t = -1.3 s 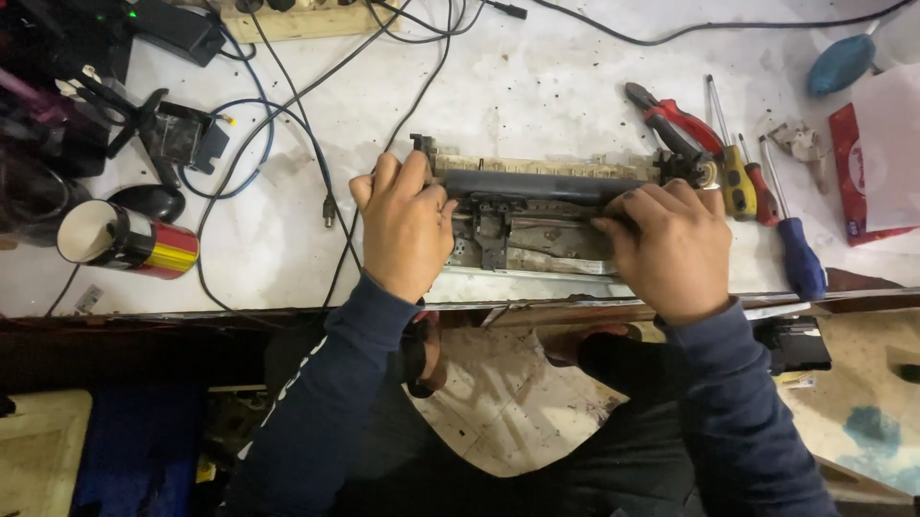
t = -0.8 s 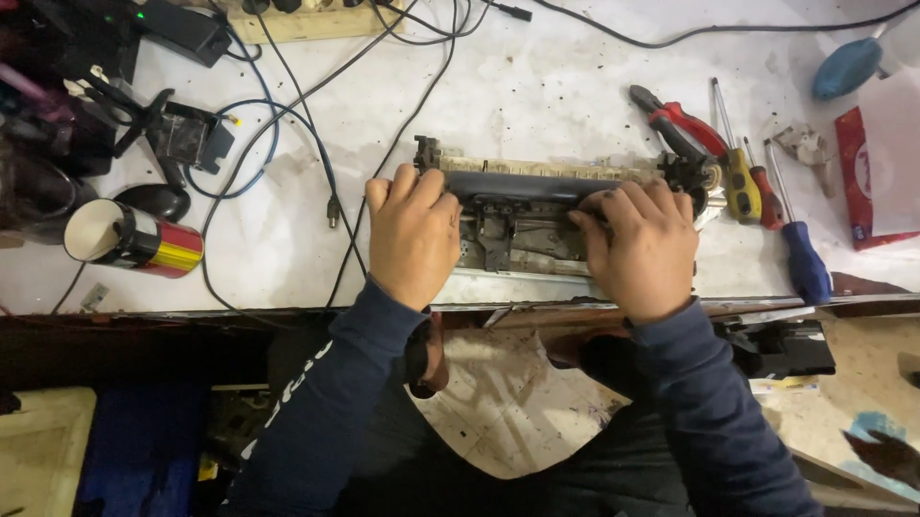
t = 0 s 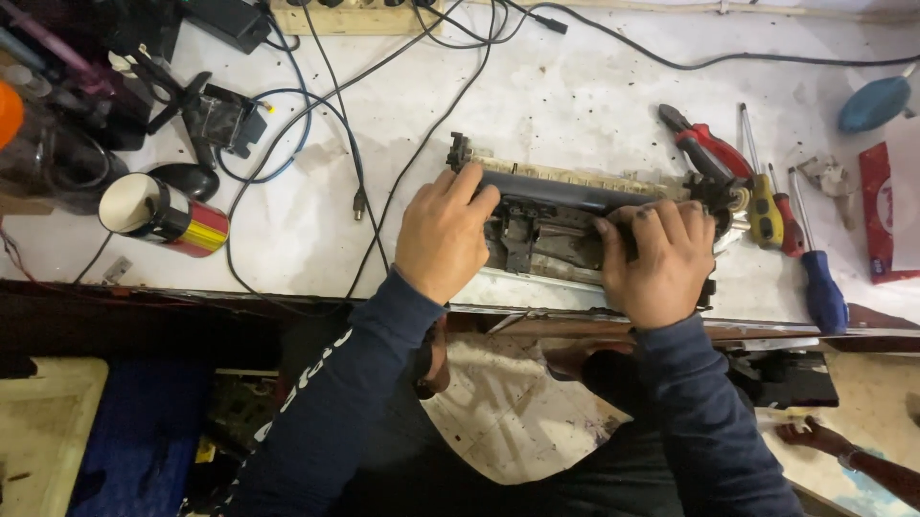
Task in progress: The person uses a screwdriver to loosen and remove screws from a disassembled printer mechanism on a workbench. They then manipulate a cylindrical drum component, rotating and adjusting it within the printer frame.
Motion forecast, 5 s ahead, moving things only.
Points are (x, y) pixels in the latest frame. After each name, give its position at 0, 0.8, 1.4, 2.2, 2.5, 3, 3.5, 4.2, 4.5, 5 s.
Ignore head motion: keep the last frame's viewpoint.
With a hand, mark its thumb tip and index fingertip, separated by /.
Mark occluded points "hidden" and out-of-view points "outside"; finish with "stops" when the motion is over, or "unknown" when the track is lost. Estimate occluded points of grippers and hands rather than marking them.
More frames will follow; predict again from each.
left hand: (482, 209)/(487, 207) (476, 201)/(479, 209) (478, 206)/(477, 212) (489, 204)/(474, 197) (481, 205)/(474, 189) (478, 205)/(467, 208) (478, 201)/(468, 211) (470, 208)/(470, 212) (459, 227)/(475, 211) (459, 232)/(473, 214)
right hand: (602, 220)/(621, 224) (600, 217)/(614, 225) (596, 212)/(611, 219) (591, 211)/(605, 215) (590, 215)/(604, 220) (588, 215)/(604, 218) (590, 213)/(603, 218) (597, 211)/(612, 218) (590, 214)/(605, 219) (589, 207)/(604, 213)

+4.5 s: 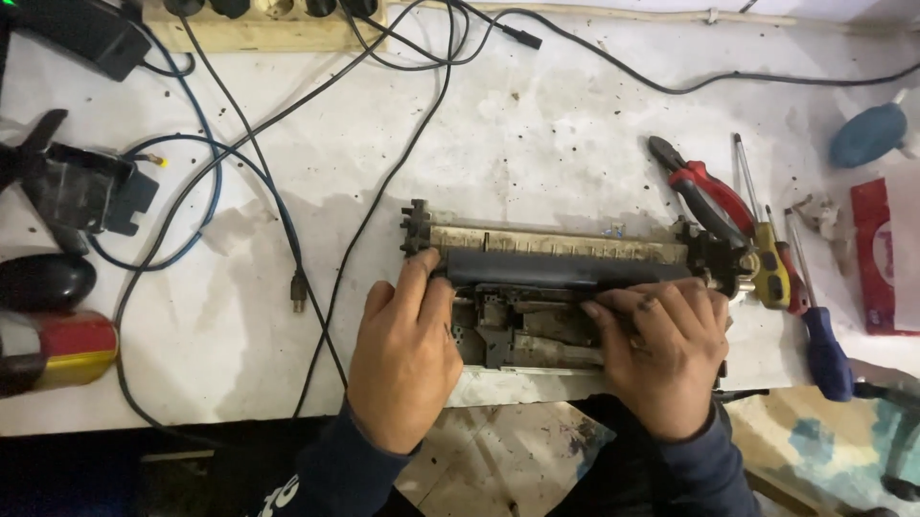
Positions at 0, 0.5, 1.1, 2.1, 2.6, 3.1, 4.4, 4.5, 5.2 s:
printer mechanism with gray roller: (561, 303) (553, 303) (557, 304) (551, 309) (559, 315) (559, 315) (545, 323) (545, 325) (531, 329)
left hand: (429, 316)/(448, 298) (430, 321)/(445, 299) (434, 309)/(443, 307) (453, 310)/(453, 299) (385, 329)/(393, 317) (309, 249)/(255, 235) (419, 274)/(406, 255) (434, 289)/(399, 279) (420, 285)/(385, 253)
right hand: (588, 297)/(608, 306) (588, 292)/(607, 302) (580, 295)/(599, 302) (607, 304)/(658, 296) outside/(851, 473) (827, 444)/(773, 453) (465, 361)/(555, 331) (473, 345)/(540, 338) (625, 344)/(651, 335)

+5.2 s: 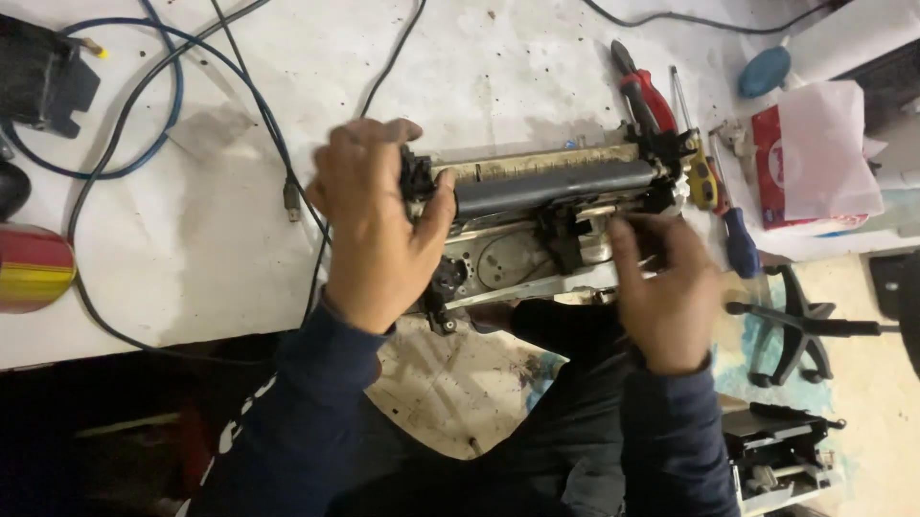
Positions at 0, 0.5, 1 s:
left hand: (443, 175)/(411, 140) (495, 240)/(465, 248) (482, 232)/(466, 232)
right hand: (614, 229)/(630, 225) (613, 205)/(654, 186) (612, 194)/(641, 195)

